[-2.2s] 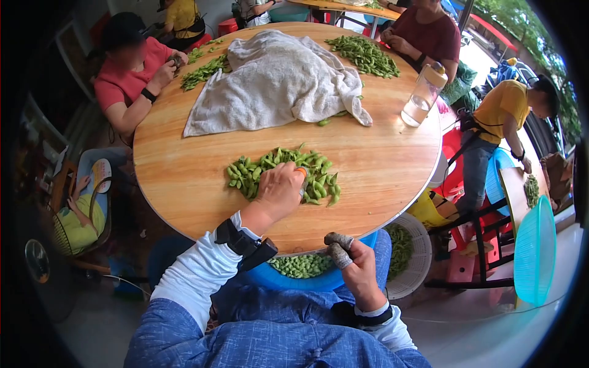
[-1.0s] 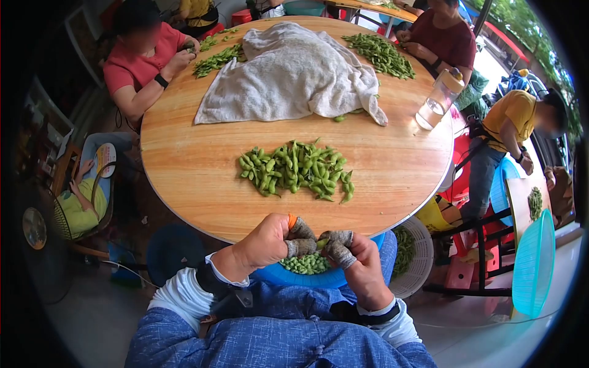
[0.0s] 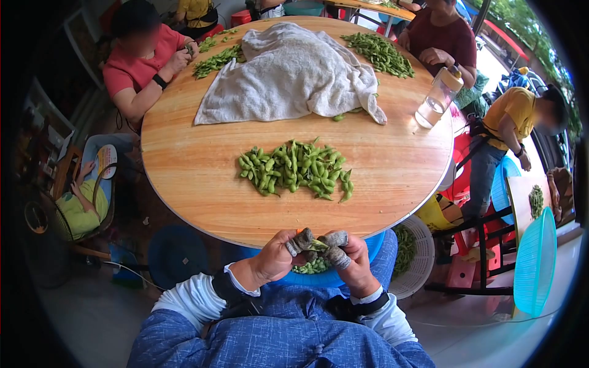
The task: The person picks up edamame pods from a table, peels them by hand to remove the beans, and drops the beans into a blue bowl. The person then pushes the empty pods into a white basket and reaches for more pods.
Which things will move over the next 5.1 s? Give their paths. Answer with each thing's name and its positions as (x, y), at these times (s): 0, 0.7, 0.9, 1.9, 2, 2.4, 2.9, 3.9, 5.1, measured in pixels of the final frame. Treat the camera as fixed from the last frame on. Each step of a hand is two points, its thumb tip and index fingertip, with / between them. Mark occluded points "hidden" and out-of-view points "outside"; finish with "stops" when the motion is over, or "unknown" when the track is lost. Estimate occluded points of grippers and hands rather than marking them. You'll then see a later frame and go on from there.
green edamame pod: hidden hidden hidden hidden hidden hidden hidden (307, 254) (296, 268)
left hand: (305, 233)/(316, 243) (311, 256)/(318, 258) (308, 260)/(320, 256) (304, 208)/(311, 201) (308, 238)/(312, 230) (324, 204)/(314, 197) (299, 195)/(300, 181) (297, 265)/(302, 253) (281, 267)/(296, 275)
right hand: (330, 252)/(323, 244) (324, 263)/(321, 254) (325, 263)/(323, 253) (378, 246)/(380, 236) (373, 246)/(374, 235) (365, 250)/(365, 238) (347, 243)/(347, 229) (326, 255)/(319, 246) (313, 272)/(307, 266)

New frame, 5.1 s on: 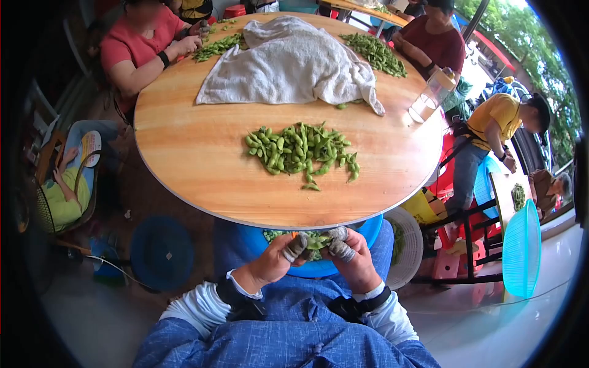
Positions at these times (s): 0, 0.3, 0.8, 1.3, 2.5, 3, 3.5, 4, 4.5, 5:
green edamame pod: (317, 242) (319, 248) (318, 249) (321, 244) (336, 240) (330, 243) (334, 239) (338, 242) (333, 240) (332, 236)
left hand: (303, 241)/(315, 251) (314, 258)/(317, 249) (307, 257)/(308, 250) (315, 249)/(325, 239) (330, 241)/(333, 247) (328, 243)/(334, 239) (333, 247)/(334, 239) (335, 260)/(335, 247) (328, 242)/(330, 241) (331, 239)/(329, 241)
right hand: (336, 243)/(327, 240) (329, 249)/(322, 249) (323, 260)/(322, 252) (329, 250)/(329, 241) (349, 241)/(339, 236) (332, 249)/(331, 235) (343, 239)/(337, 234) (340, 248)/(331, 244) (333, 245)/(330, 238) (334, 242)/(329, 239)

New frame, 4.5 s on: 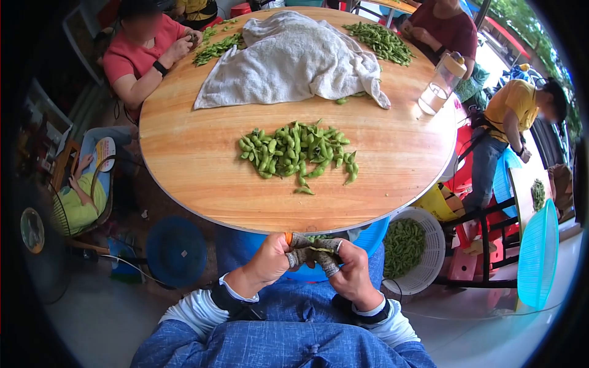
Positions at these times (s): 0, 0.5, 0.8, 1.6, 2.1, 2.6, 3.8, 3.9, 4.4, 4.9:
green edamame pod: (319, 249) (320, 245) (322, 247) (343, 247) (352, 244) (329, 251) hidden hidden hidden hidden
small green edamame pod: (304, 190) (304, 190) (304, 190) (304, 190) (304, 190) (304, 190) (306, 197) (313, 219) (326, 250) (331, 249)
left hand: (313, 252)/(318, 250) (317, 249)/(318, 250) (317, 247)/(323, 244) (332, 257)/(339, 250) (322, 259)/(322, 257) (319, 255)/(333, 249) (307, 199)/(303, 195) (318, 218)/(312, 219) (325, 249)/(320, 252) (329, 253)/(324, 249)
right hand: (319, 256)/(316, 248) (322, 251)/(316, 248) (327, 251)/(321, 243) (348, 249)/(343, 243) (349, 248)/(342, 246) (330, 257)/(327, 251) (366, 247)/(363, 236) (349, 247)/(345, 234) (339, 256)/(334, 247) (339, 250)/(334, 239)

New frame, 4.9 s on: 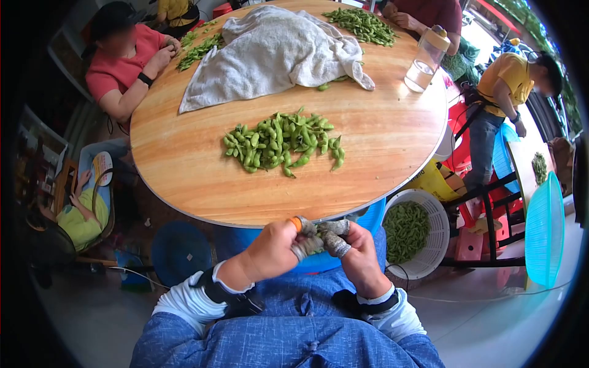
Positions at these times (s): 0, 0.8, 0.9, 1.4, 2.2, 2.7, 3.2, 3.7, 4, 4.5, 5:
green edamame pod: (289, 173) (289, 173) (289, 173) (289, 173) (289, 173) (288, 184) (313, 228) (317, 232) (318, 234) (318, 234) (317, 241)
left hand: (317, 242)/(312, 238) (316, 245)/(312, 236) (315, 249)/(313, 238) (310, 249)/(311, 236) (286, 198)/(287, 187) (287, 189)/(283, 184) (311, 227)/(309, 210) (313, 234)/(311, 214) (314, 237)/(313, 217) (317, 238)/(315, 220) (314, 241)/(316, 234)
right hand: (326, 238)/(321, 228) (322, 240)/(317, 229) (322, 242)/(317, 232) (319, 243)/(314, 236) (414, 226)/(416, 220) (345, 231)/(342, 216) (323, 232)/(316, 232) (330, 240)/(320, 238) (327, 246)/(320, 236) (328, 237)/(322, 237) (327, 244)/(321, 232)

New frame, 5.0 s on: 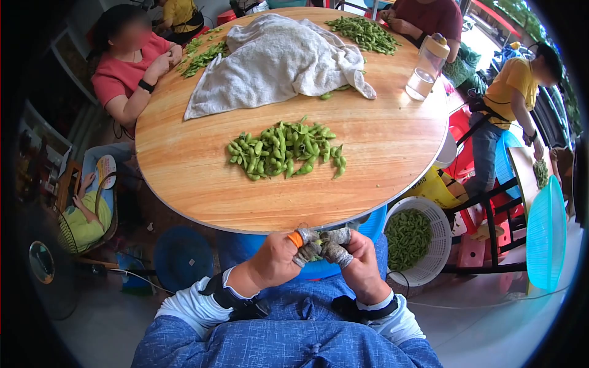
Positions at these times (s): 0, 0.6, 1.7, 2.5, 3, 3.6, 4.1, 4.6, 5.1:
green edamame pod: hidden hidden (326, 223) (321, 240) (321, 243) (322, 243) (324, 239) (312, 248) (409, 239)
left hand: (315, 247)/(317, 240) (304, 249)/(311, 242) (320, 225)/(321, 211) (318, 245)/(319, 246) (322, 248)/(323, 251) (304, 254)/(313, 239) (315, 246)/(318, 241) (307, 249)/(315, 244) (316, 244)/(319, 232)
right hand: (328, 250)/(322, 238) (312, 256)/(308, 247) (341, 232)/(325, 217) (334, 248)/(327, 241) (334, 248)/(328, 243) (330, 246)/(326, 238) (328, 249)/(324, 237) (320, 261)/(322, 254) (418, 237)/(416, 233)

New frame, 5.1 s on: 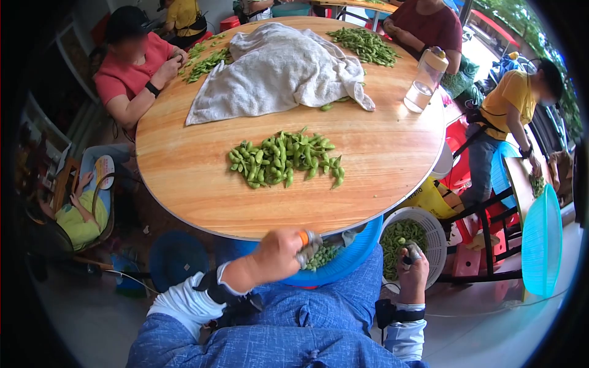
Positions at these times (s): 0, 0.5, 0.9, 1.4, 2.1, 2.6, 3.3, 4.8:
green edamame pod: (312, 173) (316, 187) (318, 197) (325, 249) (326, 253) (324, 259) (322, 252) (314, 247)
left hand: (314, 252)/(318, 240) (308, 195)/(311, 187) (301, 195)/(311, 189) (319, 251)/(318, 258) (320, 253)/(314, 264) (319, 261)/(312, 269) (316, 254)/(320, 255) (314, 264)/(313, 248)
right hand: (414, 246)/(411, 242) (391, 249)/(388, 243) (373, 248)/(371, 241) (340, 256)/(332, 246) (340, 262)/(333, 255) (337, 263)/(329, 254) (329, 257)/(323, 247) (319, 255)/(315, 250)

